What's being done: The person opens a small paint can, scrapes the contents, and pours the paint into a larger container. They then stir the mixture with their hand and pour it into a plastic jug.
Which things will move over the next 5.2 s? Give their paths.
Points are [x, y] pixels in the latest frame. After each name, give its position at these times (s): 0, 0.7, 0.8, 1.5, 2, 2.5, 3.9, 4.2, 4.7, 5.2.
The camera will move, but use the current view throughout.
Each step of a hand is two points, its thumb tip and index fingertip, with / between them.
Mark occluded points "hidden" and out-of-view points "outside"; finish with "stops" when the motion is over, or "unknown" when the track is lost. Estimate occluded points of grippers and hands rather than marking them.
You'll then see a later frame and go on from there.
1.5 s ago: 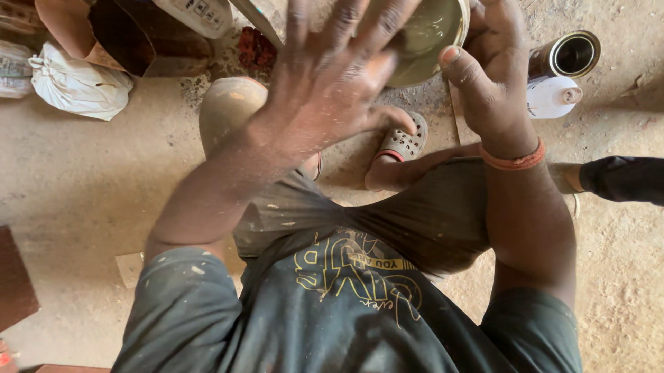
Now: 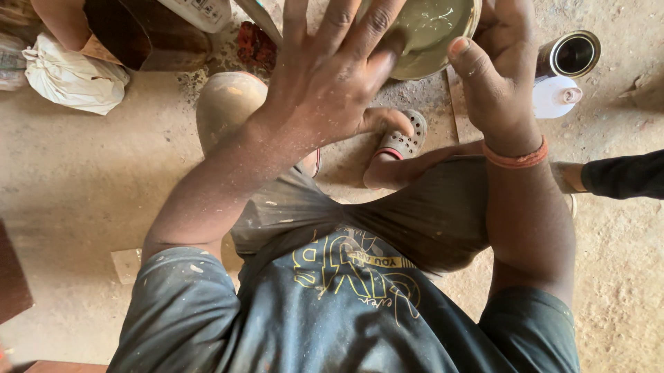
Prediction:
small open can of beige paint: [432, 31] [437, 30] [436, 30] [437, 32] [437, 34] [438, 37] [456, 32] [432, 17] outside outside
left hand: [387, 134]/[378, 45] [399, 136]/[378, 51] [397, 136]/[373, 55] [405, 144]/[412, 34] [406, 108]/[410, 35] [368, 73]/[382, 57] [377, 90]/[381, 53] [354, 89]/[369, 47] [361, 175]/[365, 165] [363, 209]/[383, 201]
right hand: [460, 46]/outside [465, 43]/[469, 4] [467, 44]/[471, 4] [485, 42]/[478, 7] [492, 40]/[481, 13] [482, 42]/[473, 11] [512, 45]/outside [481, 37]/outside [507, 23]/outside [483, 37]/outside

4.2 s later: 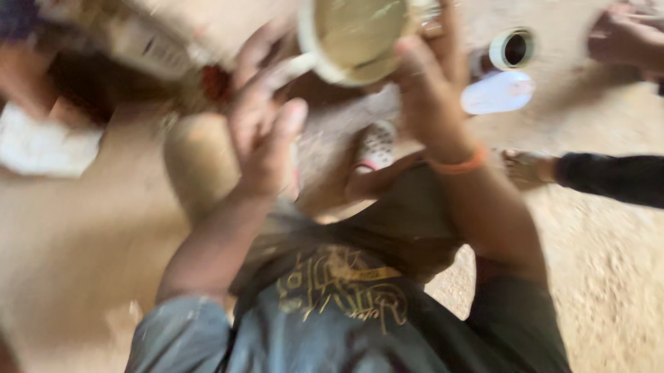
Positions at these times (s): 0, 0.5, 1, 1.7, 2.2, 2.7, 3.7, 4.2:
small open can of beige paint: [359, 33] [365, 2] [363, 9] [351, 21] [385, 25] [463, 28] outside outside
left hand: [295, 111]/[300, 72] [341, 186]/[343, 176] [348, 219]/[365, 207] [374, 252]/[396, 239] [354, 252]/[371, 237] [346, 253]/[344, 238] [353, 240]/[352, 235] [322, 234]/[317, 229]
right hand: [403, 44]/outside [415, 30]/outside [402, 44]/outside [399, 43]/outside [440, 33]/outside [508, 30]/[501, 13] outside outside

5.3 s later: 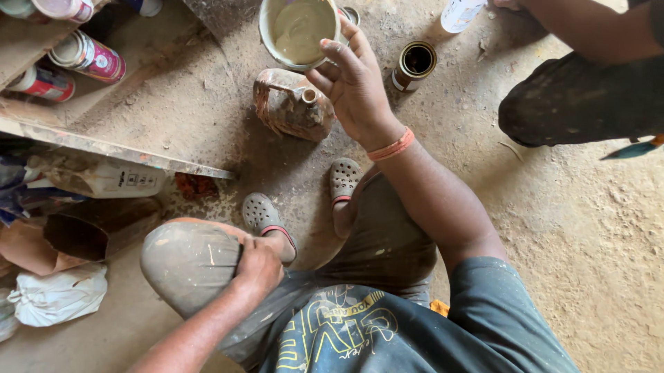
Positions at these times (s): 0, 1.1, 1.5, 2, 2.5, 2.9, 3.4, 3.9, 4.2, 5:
small open can of beige paint: [300, 31] [290, 32] [283, 31] [275, 27] [259, 10] [259, 7] [264, 23] [272, 32] [274, 33] [272, 39]
left hand: [280, 268]/[267, 258] [276, 273]/[273, 264] [276, 260]/[268, 245] [292, 224]/[275, 220] [281, 180]/[268, 171] [281, 185]/[268, 172] [276, 190]/[267, 177] [273, 192]/[263, 180] stops
right hand: [329, 44]/[331, 16] [314, 31]/[307, 12] [302, 30]/[295, 3] [291, 30]/[286, 6] [289, 24]/[283, 5] [287, 18]/[284, 0] [289, 29]/[288, 15] [299, 40]/[298, 13] stops

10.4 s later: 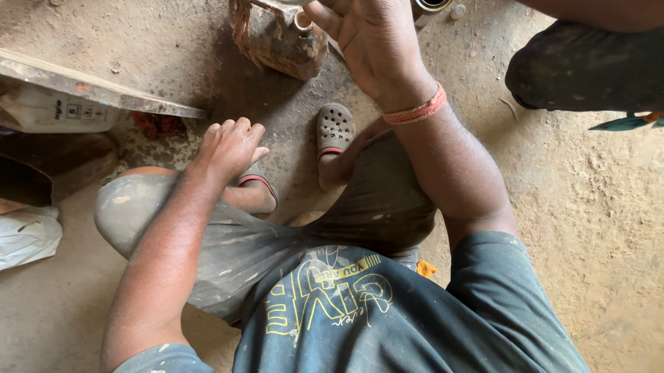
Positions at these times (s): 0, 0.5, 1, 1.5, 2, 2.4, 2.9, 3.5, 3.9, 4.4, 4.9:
small open can of beige paint: [293, 2] outside outside outside outside outside [308, 6] [312, 13] [311, 11] [307, 4] outside
right hand: outside outside outside outside outside outside outside [354, 5]/outside [350, 10]/outside [343, 2]/outside outside

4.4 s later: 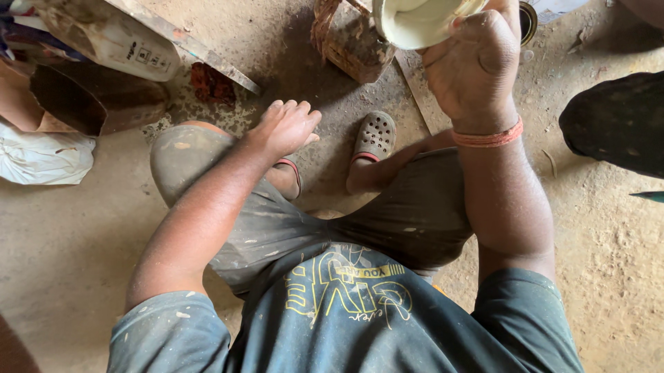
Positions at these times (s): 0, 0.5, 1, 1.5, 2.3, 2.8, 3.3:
small open can of beige paint: [427, 19] [423, 6] [432, 1] outside outside outside outside
right hand: [462, 25]/outside [458, 15]/outside [466, 4]/outside outside outside outside outside

